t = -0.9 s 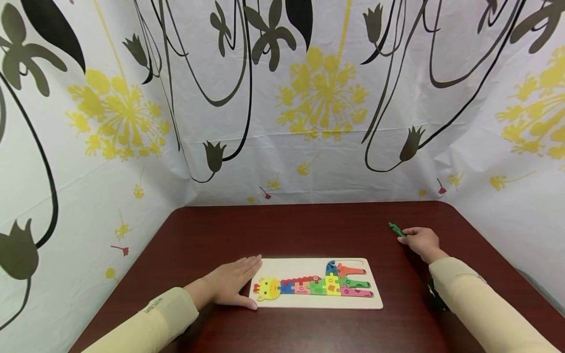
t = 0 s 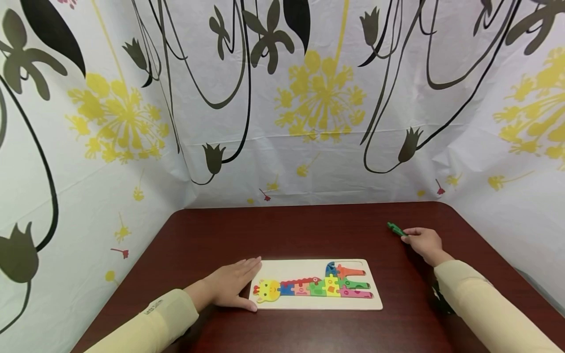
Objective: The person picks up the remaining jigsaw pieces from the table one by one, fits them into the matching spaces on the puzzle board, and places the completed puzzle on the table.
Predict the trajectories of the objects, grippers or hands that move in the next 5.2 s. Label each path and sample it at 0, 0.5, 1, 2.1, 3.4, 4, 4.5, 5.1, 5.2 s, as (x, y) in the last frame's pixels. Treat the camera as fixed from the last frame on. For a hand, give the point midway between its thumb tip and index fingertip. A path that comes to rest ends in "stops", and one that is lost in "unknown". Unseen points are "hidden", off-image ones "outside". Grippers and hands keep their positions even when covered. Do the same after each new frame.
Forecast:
dark green giraffe leg puzzle piece: (397, 230) (394, 229) (385, 229) (360, 243) (348, 259) stops
right hand: (409, 237) (406, 234) (397, 234) (372, 246) (357, 259) stops

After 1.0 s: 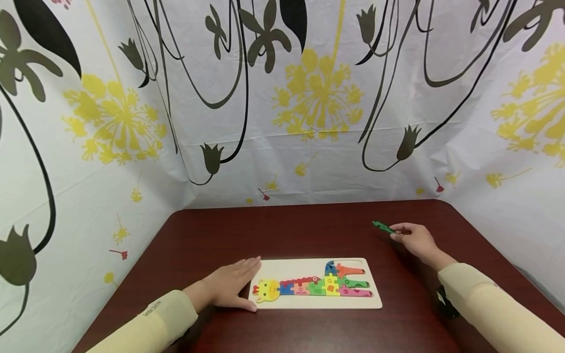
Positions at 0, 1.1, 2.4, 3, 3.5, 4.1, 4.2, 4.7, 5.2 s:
dark green giraffe leg puzzle piece: (384, 227) (359, 242) (347, 258) (347, 260) (347, 260) (347, 261) (347, 261) (347, 260) hidden
right hand: (396, 232) (371, 244) (356, 258) stops

